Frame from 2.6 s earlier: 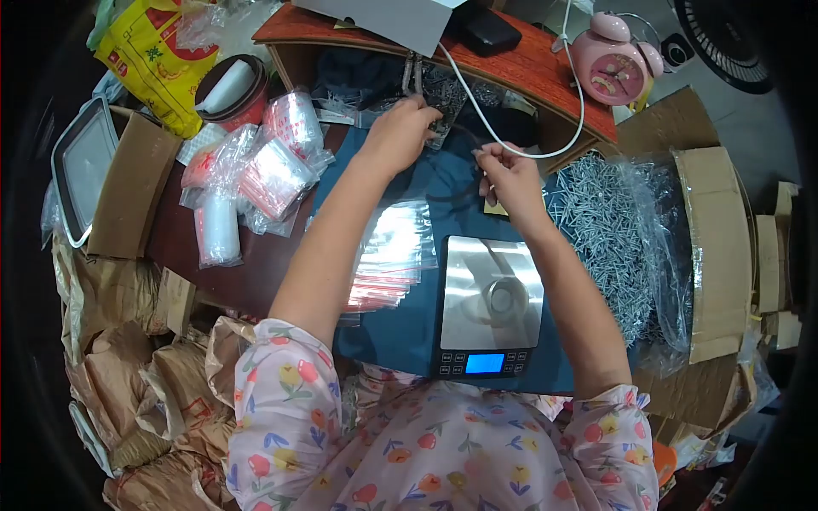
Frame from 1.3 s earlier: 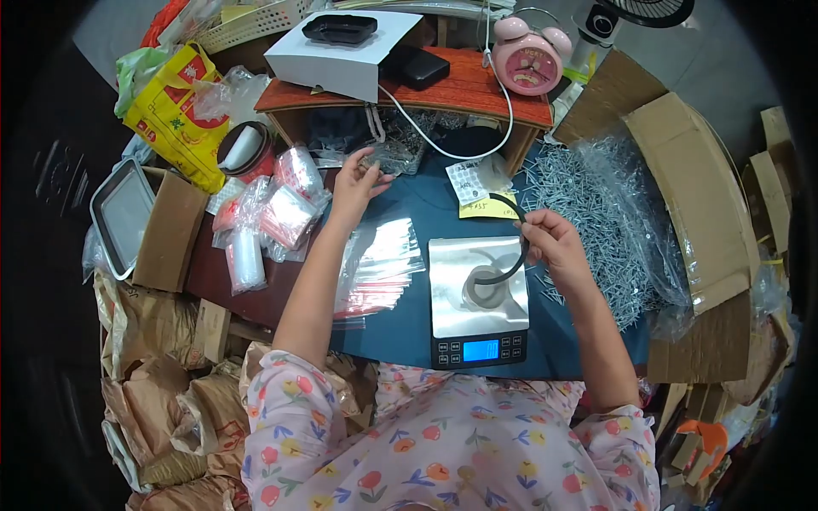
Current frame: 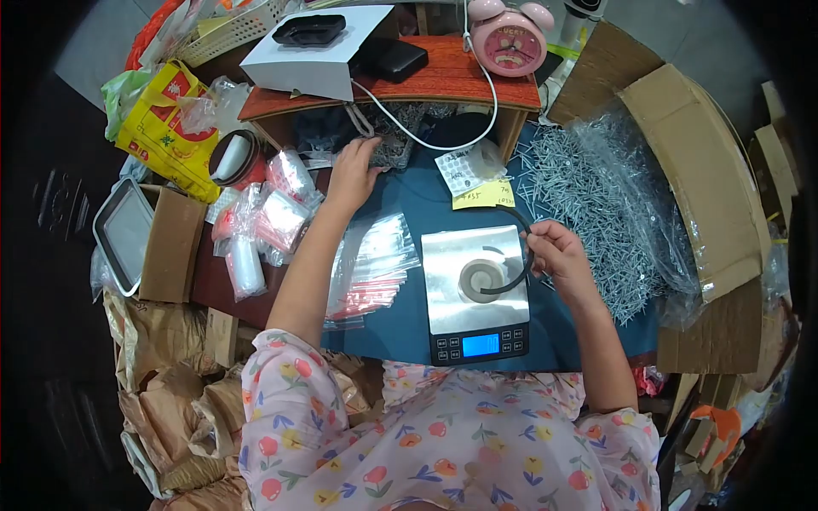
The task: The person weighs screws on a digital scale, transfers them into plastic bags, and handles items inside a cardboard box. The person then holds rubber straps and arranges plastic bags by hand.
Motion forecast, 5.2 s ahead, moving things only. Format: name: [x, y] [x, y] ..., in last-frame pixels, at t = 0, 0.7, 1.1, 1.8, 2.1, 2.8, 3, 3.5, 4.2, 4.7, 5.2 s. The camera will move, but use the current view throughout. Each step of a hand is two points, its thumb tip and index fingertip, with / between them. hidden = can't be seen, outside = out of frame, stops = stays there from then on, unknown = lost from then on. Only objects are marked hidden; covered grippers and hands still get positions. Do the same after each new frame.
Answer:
curved black rubber strap: [529, 250] [518, 240] [512, 229] [492, 251] [407, 270] [374, 282] [379, 280] [303, 217] [247, 144] [245, 143] [240, 135]
small metal clip: hidden [385, 153] [375, 160] [355, 240] [342, 285] [332, 291] [330, 291] [261, 246] [228, 166] [228, 168] [220, 164]
left hand: [378, 168]/[379, 140] [391, 159]/[383, 146] [381, 167]/[377, 153] [361, 249]/[367, 228] [340, 302]/[341, 278] [331, 313]/[334, 287] [334, 312]/[334, 285] [270, 257]/[259, 243] [239, 165]/[235, 166] [238, 168]/[230, 171] [228, 161]/[222, 163]
right hand: [531, 237]/[525, 236] [517, 225]/[510, 223] [504, 208]/[500, 204] [481, 238]/[477, 225] [408, 277]/[399, 264] [390, 295]/[377, 281] [389, 294]/[375, 280] [420, 278]/[409, 243] [508, 259]/[502, 246] [502, 263]/[494, 251] [503, 268]/[495, 258]

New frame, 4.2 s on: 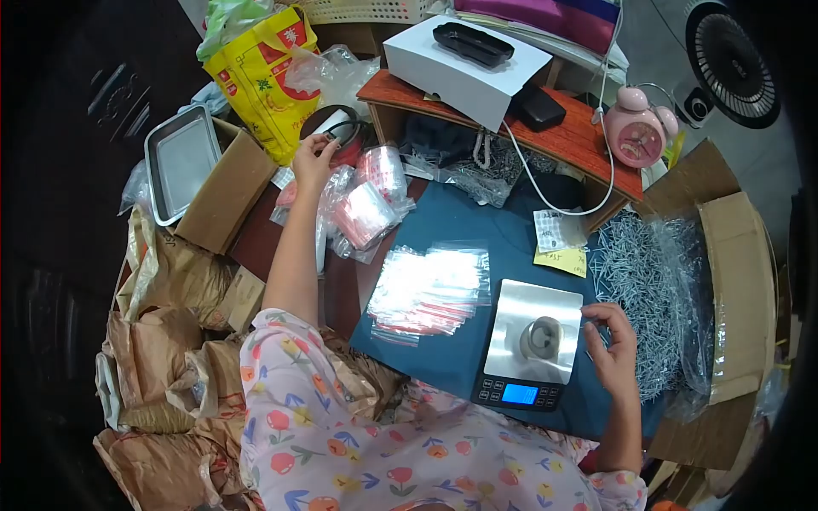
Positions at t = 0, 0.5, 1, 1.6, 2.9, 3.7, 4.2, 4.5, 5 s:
curved black rubber strap: [353, 124] [350, 122] [350, 112] [327, 109] [342, 113] [377, 173] [374, 179] [375, 232] [385, 258]
small metal clip: [325, 138] [324, 139] [319, 132] [321, 143] hidden [431, 214] [423, 213] [435, 245] [472, 260]
left hand: [337, 142]/[331, 140] [335, 144]/[324, 143] [329, 133]/[321, 132] [333, 141]/[319, 148] [347, 135]/[334, 131] [429, 221]/[421, 213] [404, 251]/[385, 241] [381, 248]/[373, 225] [383, 264]/[388, 256]
right hand: [588, 328]/[587, 315] [580, 329]/[577, 318] [579, 334]/[576, 324] [566, 339]/[562, 331] [570, 343]/[565, 336] [436, 237]/[448, 214] [432, 218]/[441, 206] [446, 250]/[449, 235] [460, 294]/[463, 254]

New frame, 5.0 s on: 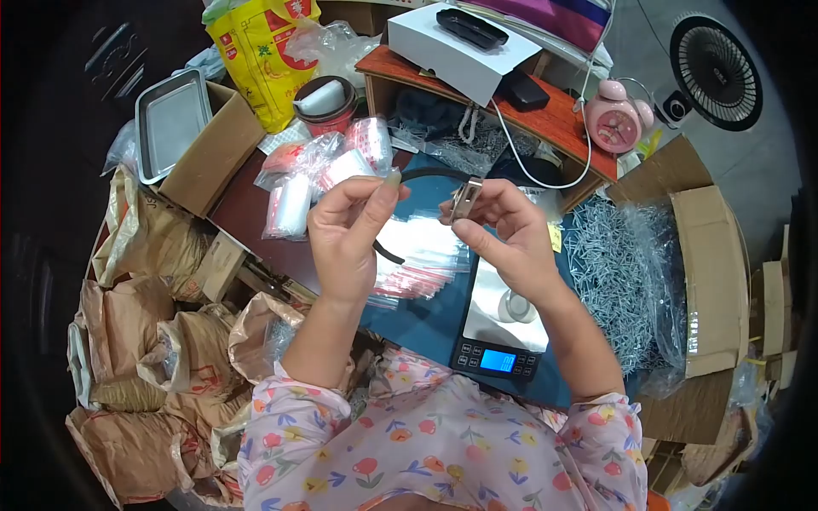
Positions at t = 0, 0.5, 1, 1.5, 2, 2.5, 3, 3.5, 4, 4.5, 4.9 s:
curved black rubber strap: [390, 187] [404, 197] [437, 227] [447, 235] [450, 240] [460, 255] [459, 257] [421, 212] [439, 195] [445, 185] [446, 188]
small metal clip: [467, 199] [490, 201] [513, 192] [517, 196] [518, 197] [518, 199] [519, 200] [527, 208] [527, 230] [518, 226] [470, 215]
left hand: [389, 191]/[392, 186] [401, 201]/[409, 194] [434, 239]/[426, 236] [438, 247]/[439, 246] [444, 251]/[443, 248] [463, 256]/[460, 255] [461, 258]/[459, 259] [423, 220]/[419, 205] [434, 205]/[440, 185] [437, 197]/[446, 171] [428, 198]/[434, 175]
right hand: [455, 230]/[458, 195] [481, 234]/[483, 214] [498, 222]/[506, 205] [502, 221]/[514, 206] unknown

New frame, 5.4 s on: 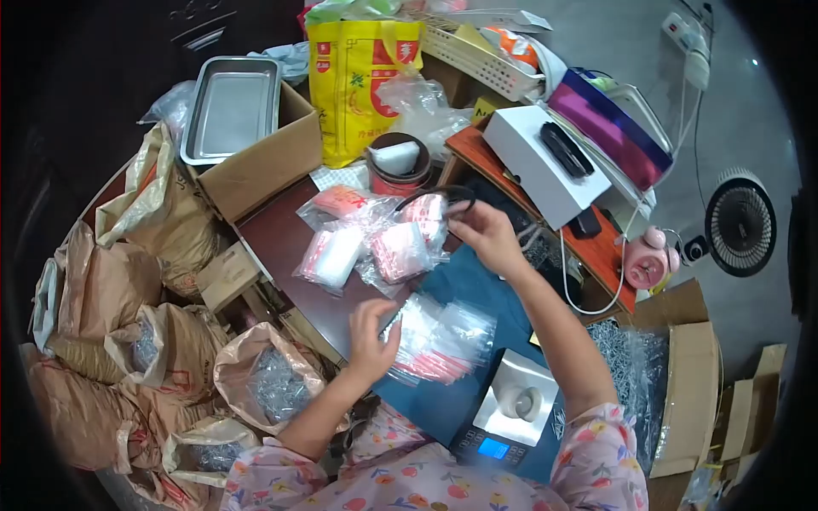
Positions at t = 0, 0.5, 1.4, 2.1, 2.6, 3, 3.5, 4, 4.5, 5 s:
curved black rubber strap: [432, 190] [387, 125] [435, 126] [432, 126] [427, 131] [424, 128] [405, 144] [391, 135] [387, 149] [376, 164]
small metal clip: [458, 212] [415, 165] [420, 167] [416, 165] [422, 169] [422, 169] [412, 171] stops
right hand: [450, 227]/[448, 216] [409, 168]/[412, 164] [415, 169]/[421, 163] [409, 168]/[424, 167] [415, 173]/[426, 166] [417, 173]/[424, 165] [409, 177]/[419, 167] [413, 172]/[416, 167] [412, 178]/[416, 170] [409, 179]/[416, 168]

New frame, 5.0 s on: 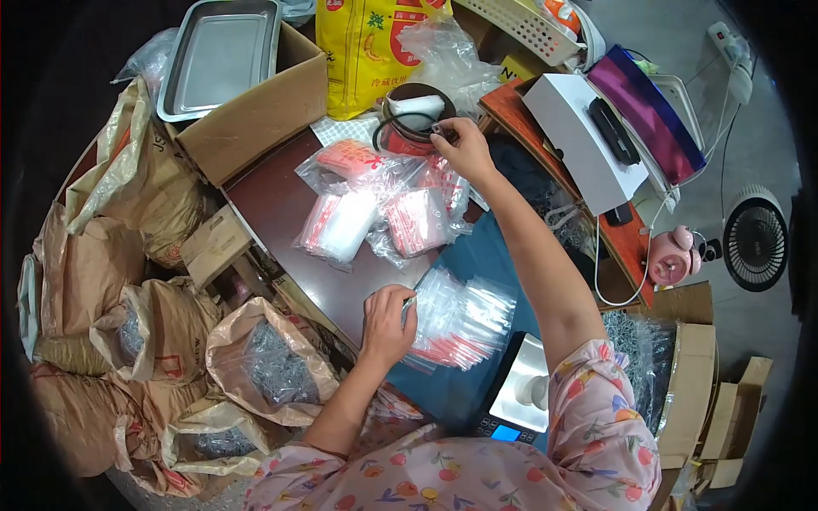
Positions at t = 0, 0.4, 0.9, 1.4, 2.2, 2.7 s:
curved black rubber strap: [394, 118] [389, 115] [408, 112] [416, 125] [407, 142] [409, 142]
right hand: [433, 138]/[441, 127] [432, 136]/[439, 119] [439, 132]/[446, 126] [439, 139]/[448, 124] [439, 141]/[444, 121] [402, 179]/[400, 163]

